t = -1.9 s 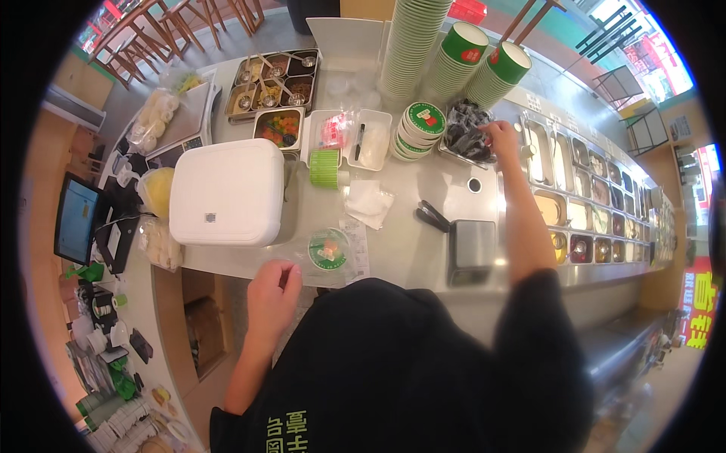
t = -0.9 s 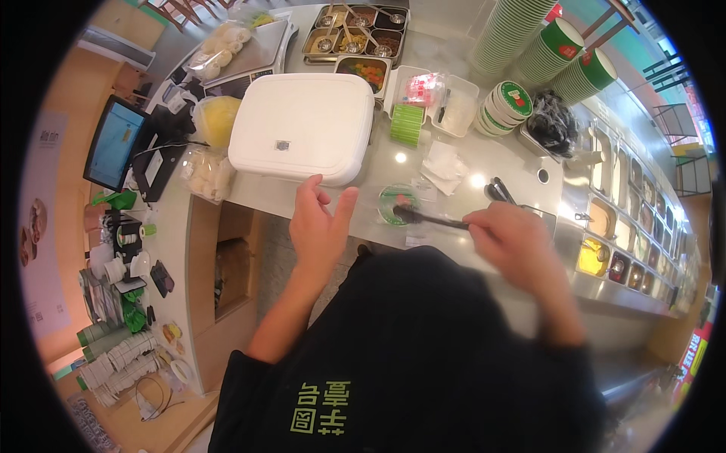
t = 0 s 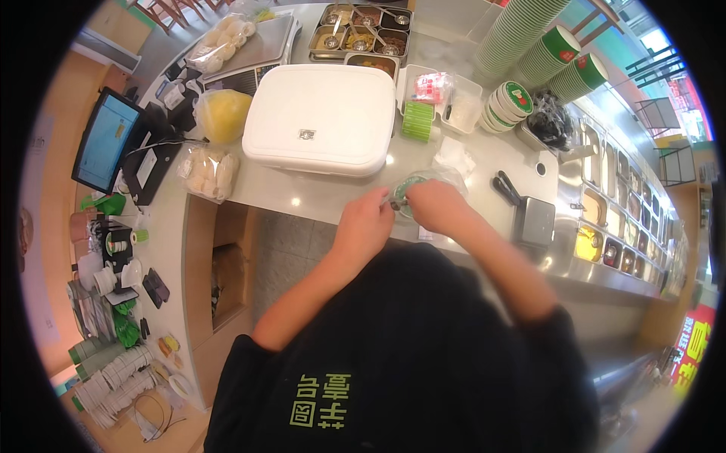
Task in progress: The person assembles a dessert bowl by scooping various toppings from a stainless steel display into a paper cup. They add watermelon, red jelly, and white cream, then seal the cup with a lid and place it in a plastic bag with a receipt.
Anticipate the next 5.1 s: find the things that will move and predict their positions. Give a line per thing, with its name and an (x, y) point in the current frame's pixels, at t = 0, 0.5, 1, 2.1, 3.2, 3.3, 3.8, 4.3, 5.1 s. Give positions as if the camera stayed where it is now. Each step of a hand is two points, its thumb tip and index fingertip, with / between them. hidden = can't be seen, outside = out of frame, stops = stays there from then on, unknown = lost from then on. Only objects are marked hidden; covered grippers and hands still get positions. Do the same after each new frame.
black plastic spoon: (399, 200) (401, 201) (458, 200) (458, 200) (458, 200) (458, 200) (458, 200) hidden hidden
clear plastic carrier bag: (420, 187) (412, 196) (424, 188) (466, 201) stops
small clear zip bag: hidden hidden hidden hidden (446, 85) (448, 84) (481, 90) (399, 213) (276, 205)
left hand: (388, 205)/(386, 187) (391, 210)/(390, 192) (386, 204)/(380, 194) (362, 221)/(357, 221) (349, 274)/(343, 275) (351, 273)/(345, 274) (363, 236)/(355, 229) (376, 201)/(383, 204) (279, 210)/(274, 211)
right hand: (420, 207)/(420, 207) (427, 195)/(425, 193) (456, 189)/(468, 160) (479, 149)/(478, 149) (437, 93)/(441, 97) (443, 93)/(446, 95) (508, 92)/(514, 93) (471, 204)/(477, 197) (273, 225)/(283, 219)

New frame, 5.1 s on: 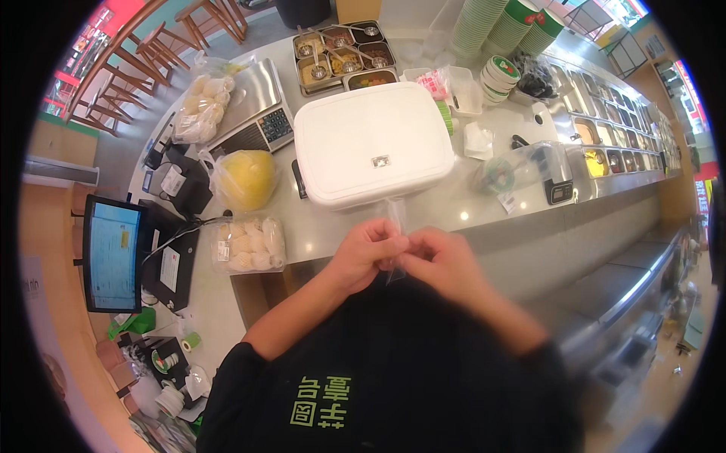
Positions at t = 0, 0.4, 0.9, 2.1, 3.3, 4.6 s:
small clear zip bag: (395, 238) (379, 231) (361, 237) (360, 239) (353, 239) (373, 228)
white ice box lid: (373, 143) (373, 143) (373, 143) (373, 143) (373, 144) (350, 46)
left hand: (405, 240)/(396, 244) (383, 241)/(375, 246) (368, 250)/(365, 251) (356, 244)/(345, 245) (338, 261)/(339, 257) (357, 236)/(359, 236)
right hand: (403, 257)/(405, 248) (397, 245)/(399, 245) (377, 251)/(379, 248) (369, 239)/(377, 239) (390, 201)/(386, 215) (407, 77)/(411, 63)

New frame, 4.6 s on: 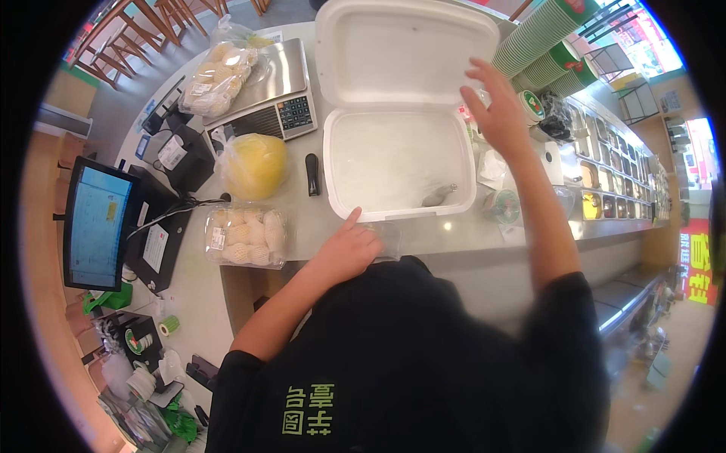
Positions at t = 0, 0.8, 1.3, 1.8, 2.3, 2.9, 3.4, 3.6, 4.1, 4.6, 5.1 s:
small clear zip bag: (386, 243) (389, 239) (385, 240) (384, 240) (357, 246) (349, 198) (423, 189) (439, 179) (387, 158) (352, 142) (345, 157)
metal ice scoop: (438, 196) (427, 137) (417, 169) (399, 184) (399, 181) (402, 156) (459, 168) (471, 159) (427, 157) (384, 175) (386, 171)
left hand: (369, 248)/(370, 249) (373, 242)/(374, 240) (377, 240)/(376, 238) (377, 241)/(376, 238) (346, 270)/(345, 263) (339, 212)/(330, 209) (423, 178)/(418, 175) (428, 171)/(424, 167) (361, 158)/(362, 158) (325, 151)/(322, 146) (318, 159)/(318, 153)
right hand: (460, 105)/(467, 91) (465, 132)/(463, 126) (447, 162)/(441, 161) (424, 187)/(418, 181) (429, 186)/(422, 180) (443, 172)/(431, 161) (492, 170)/(483, 163) (500, 159)/(492, 153) (450, 155)/(447, 156) (407, 184)/(405, 178) (417, 184)/(410, 177)

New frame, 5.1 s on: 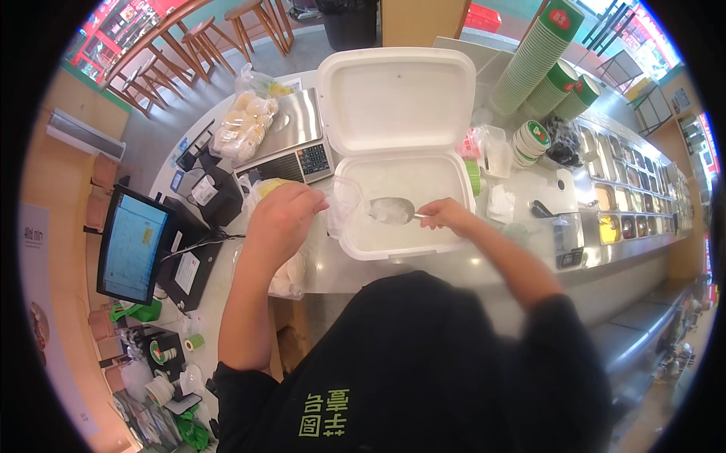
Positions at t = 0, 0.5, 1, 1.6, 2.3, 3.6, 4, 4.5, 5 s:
small clear zip bag: (343, 205) (386, 207) (413, 208) (396, 206) (356, 206) (395, 206) (351, 194) (286, 270) (337, 296)
white ice box lid: (396, 101) (396, 101) (396, 101) (396, 101) (396, 101) (396, 101) (396, 101) (401, 95) (406, 199)
metal ice scoop: (395, 212) (440, 181) (449, 188) (456, 180) (408, 217) (435, 189) (451, 236) (439, 238) hidden
left hand: (321, 207)/(320, 202) (371, 210)/(369, 206) (394, 208)/(396, 207) (373, 201)/(378, 201) (332, 199)/(338, 195) (372, 202)/(376, 202) (329, 203)/(328, 198) (279, 279)/(274, 276) (341, 310)/(334, 307)
right hand: (424, 223)/(418, 217) (477, 192)/(466, 185) (467, 180)/(462, 176) (477, 179)/(471, 177) (431, 223)/(428, 217) (461, 179)/(455, 172) (448, 221)/(449, 222) (388, 61)/(399, 41) (363, 300)/(349, 294)

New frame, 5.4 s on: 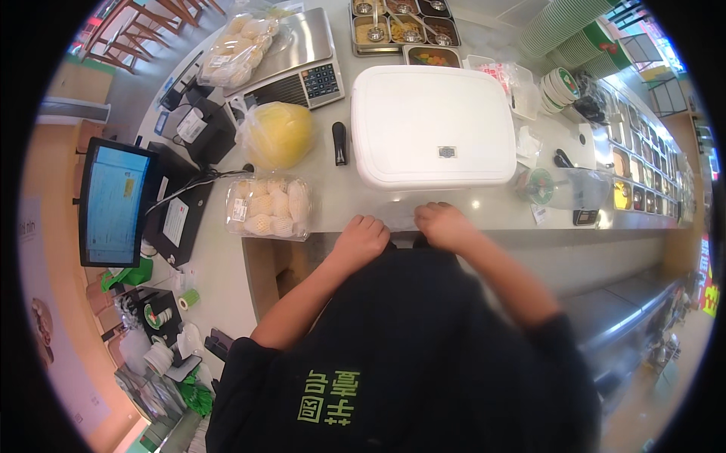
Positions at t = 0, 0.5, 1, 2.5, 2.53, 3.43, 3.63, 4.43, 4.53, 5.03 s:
small clear zip bag: (399, 216) (402, 216) (406, 218) (402, 219) (404, 219) (408, 216) (420, 214) (410, 217) (410, 217) (388, 221)
left hand: (379, 239)/(382, 232) (378, 234)/(386, 224) (380, 230)/(388, 224) (380, 220)/(384, 213) (381, 221)/(384, 213) (389, 225)/(392, 212) (409, 225)/(409, 218) (385, 221)/(383, 218) stops
right hand: (428, 228)/(426, 224) (430, 227)/(427, 221) (436, 227)/(428, 220) (426, 218)/(426, 216) (428, 218)/(428, 217) (432, 224)/(435, 220) (431, 224)/(434, 221) (437, 225)/(438, 220) (434, 226)/(435, 218) (402, 224)/(401, 220)

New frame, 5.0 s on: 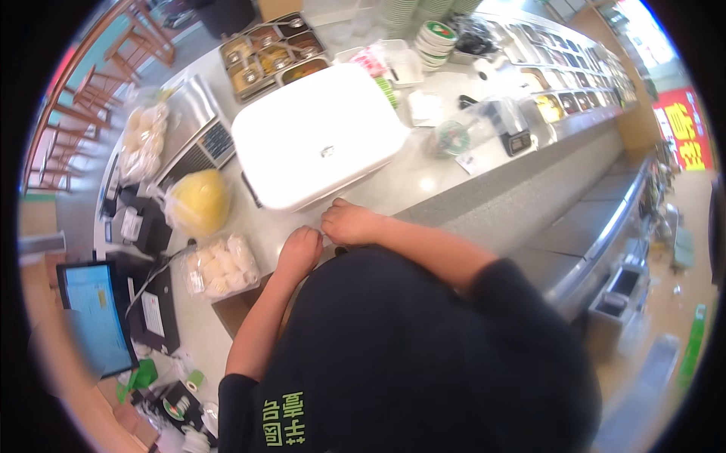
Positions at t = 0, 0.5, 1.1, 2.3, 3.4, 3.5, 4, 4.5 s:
clear plastic carrier bag: (468, 130) (468, 130) (468, 130) (467, 132) (494, 124) (493, 119) (474, 136) (476, 142)
small clear zip bag: (324, 237) (363, 221) (551, 133) (518, 116) (518, 116) (518, 116) hidden hidden
white paper receipt: (467, 162) (467, 162) (467, 162) (467, 162) (454, 159) (455, 156) (541, 145) (487, 140)
left hand: (321, 239)/(318, 238) (339, 228)/(336, 226) (488, 152)/(487, 140) (457, 138)/(449, 139) (486, 146)/(480, 107) (490, 139)/(484, 96) (474, 120)/(466, 122) (482, 125)/(467, 110)
right hand: (337, 233)/(335, 230) (395, 217)/(396, 212) (551, 155)/(554, 113) (505, 106)/(504, 107) (449, 155)/(453, 149) (456, 157)/(456, 152) (540, 145)/(534, 140) (470, 149)/(464, 150)

